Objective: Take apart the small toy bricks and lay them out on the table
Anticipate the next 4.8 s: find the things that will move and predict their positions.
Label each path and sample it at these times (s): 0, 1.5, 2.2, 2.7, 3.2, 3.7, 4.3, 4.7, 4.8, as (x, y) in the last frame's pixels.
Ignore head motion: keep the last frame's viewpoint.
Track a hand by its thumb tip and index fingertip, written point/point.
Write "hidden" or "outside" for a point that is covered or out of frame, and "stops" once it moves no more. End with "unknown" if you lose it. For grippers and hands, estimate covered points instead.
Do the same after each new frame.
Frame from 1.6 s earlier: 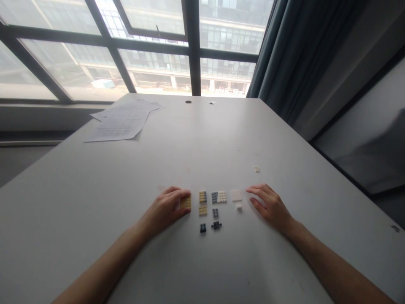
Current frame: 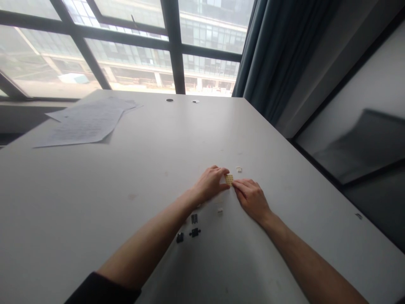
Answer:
tan and grey brick: hidden (190, 197) (242, 182) stops
grey studded plate: (194, 203) (194, 203) (194, 203) (194, 203) (194, 203) (195, 203) (194, 201) (252, 178) (253, 179)
left hand: (229, 186)/(230, 175) (150, 207)/(153, 202) stops
right hand: (236, 189)/(231, 183) (193, 200)/(188, 194) (246, 185)/(240, 176) (245, 185)/(240, 176) (229, 194)/(224, 182) (196, 210)/(191, 198) (195, 205)/(190, 199) (252, 178)/(251, 174) (253, 182)/(251, 177)

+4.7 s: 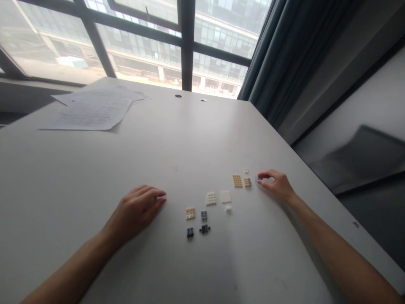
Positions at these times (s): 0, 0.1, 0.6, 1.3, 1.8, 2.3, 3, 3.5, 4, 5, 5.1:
white studded plate: (211, 198) (211, 198) (211, 198) (212, 199) (220, 193) (264, 181) stops
smooth white square tile: (226, 197) (226, 197) (226, 197) (226, 197) (226, 197) (226, 197) (226, 197) (226, 197) (225, 197) (271, 183) (270, 183)
right hand: (259, 180)/(258, 176) (260, 184)/(258, 179) (258, 184)/(254, 178) (213, 205)/(208, 194) (222, 196)/(219, 190) (264, 184)/(262, 178) (263, 186)/(259, 179) (236, 199)/(231, 190) (226, 202)/(221, 194) (273, 187)/(270, 180) (272, 186)/(269, 180)

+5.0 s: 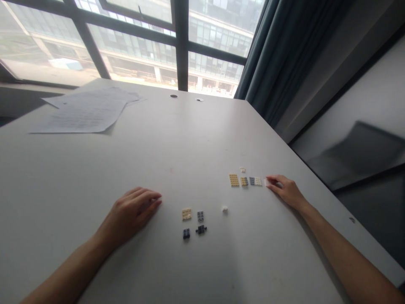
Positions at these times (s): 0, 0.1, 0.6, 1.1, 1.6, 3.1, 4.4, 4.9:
small tan plate: (187, 215) (187, 215) (187, 215) (187, 215) (187, 215) (234, 197) (237, 199) (237, 199)
left hand: (158, 204)/(160, 200) (158, 204)/(160, 200) (158, 205)/(160, 201) (159, 204)/(160, 201) (165, 210)/(167, 202) (234, 196)/(240, 191) (169, 210)/(172, 207) (170, 214)/(174, 211)
right hand: (269, 185)/(266, 179) (268, 185)/(265, 179) (270, 186)/(268, 178) (269, 185)/(268, 177) (237, 203)/(232, 195) (251, 203)/(246, 199) (203, 221)/(197, 213) (201, 222)/(195, 219)

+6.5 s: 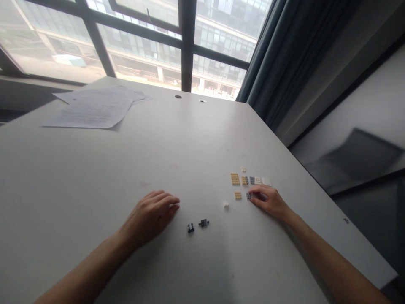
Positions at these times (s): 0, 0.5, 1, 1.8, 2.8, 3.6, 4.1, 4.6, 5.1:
small white brick: (226, 206) (226, 206) (243, 199) hidden (259, 196) stops
black brick with side pins: (204, 223) (204, 223) (204, 223) (204, 223) (226, 214) (268, 194) stops
right hand: (253, 198)/(249, 193) (238, 206)/(233, 201) (246, 198)/(241, 198) (250, 201)/(245, 195) (230, 215)/(225, 213) (268, 196)/(265, 192) (269, 197)/(268, 193) (268, 195)/(267, 192) (241, 216)/(237, 207)

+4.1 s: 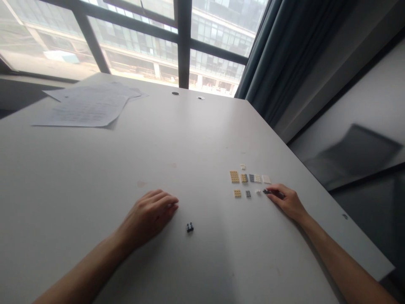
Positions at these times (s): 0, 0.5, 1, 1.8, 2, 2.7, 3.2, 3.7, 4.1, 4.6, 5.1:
large tan studded plate: (235, 177) (235, 177) (235, 177) (235, 177) (235, 177) (235, 177) (235, 177) (235, 177) (235, 177) (216, 179) hidden
small tan plate: (237, 193) (237, 193) (237, 193) (237, 193) (237, 193) (237, 193) (237, 193) (237, 193) (232, 192) (225, 189) hidden
small black brick: (189, 227) (189, 227) (189, 227) (261, 198) (275, 192) (274, 194) (274, 194) (274, 194) (274, 194) hidden hidden
pile of toy bricks: hidden hidden hidden hidden hidden hidden hidden hidden hidden (224, 181) (165, 208)
left hand: (174, 208)/(176, 206) (174, 207)/(176, 206) (175, 207)/(177, 206) (175, 208)/(177, 207) (175, 207)/(177, 206) (170, 206)/(172, 205) (136, 234)/(114, 188) (170, 266)/(179, 208) (166, 239)/(174, 208) (171, 241)/(170, 197) (163, 217)/(160, 185)
right hand: (269, 194)/(267, 190) (267, 193)/(266, 189) (240, 214)/(236, 205) (240, 225)/(234, 224) (271, 197)/(270, 192) (278, 189)/(278, 185) (253, 225)/(248, 178) (207, 263)/(196, 211) (231, 216)/(231, 192) (220, 201)/(216, 173) (167, 223)/(168, 188)

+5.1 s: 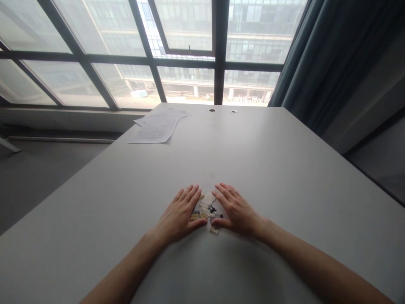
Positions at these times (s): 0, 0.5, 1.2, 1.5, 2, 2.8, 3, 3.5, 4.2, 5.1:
pile of toy bricks: (208, 212) (181, 204) (174, 197) (162, 195) (171, 194) (169, 186) (163, 192) (163, 192) (178, 184) (218, 190)
left hand: (205, 220)/(203, 190) (180, 214)/(183, 195) (181, 203)/(180, 185) (169, 198)/(168, 180) (178, 207)/(168, 180) (170, 186)/(166, 172) (158, 201)/(158, 169) (207, 267)/(214, 213) (187, 190)/(183, 172) (217, 201)/(218, 182)
right hand: (210, 226)/(210, 194) (178, 211)/(180, 188) (180, 210)/(180, 191) (166, 198)/(166, 182) (188, 193)/(185, 182) (222, 185)/(216, 180) (275, 189)/(254, 175) (251, 290)/(233, 227) (235, 236)/(230, 210) (219, 202)/(224, 177)

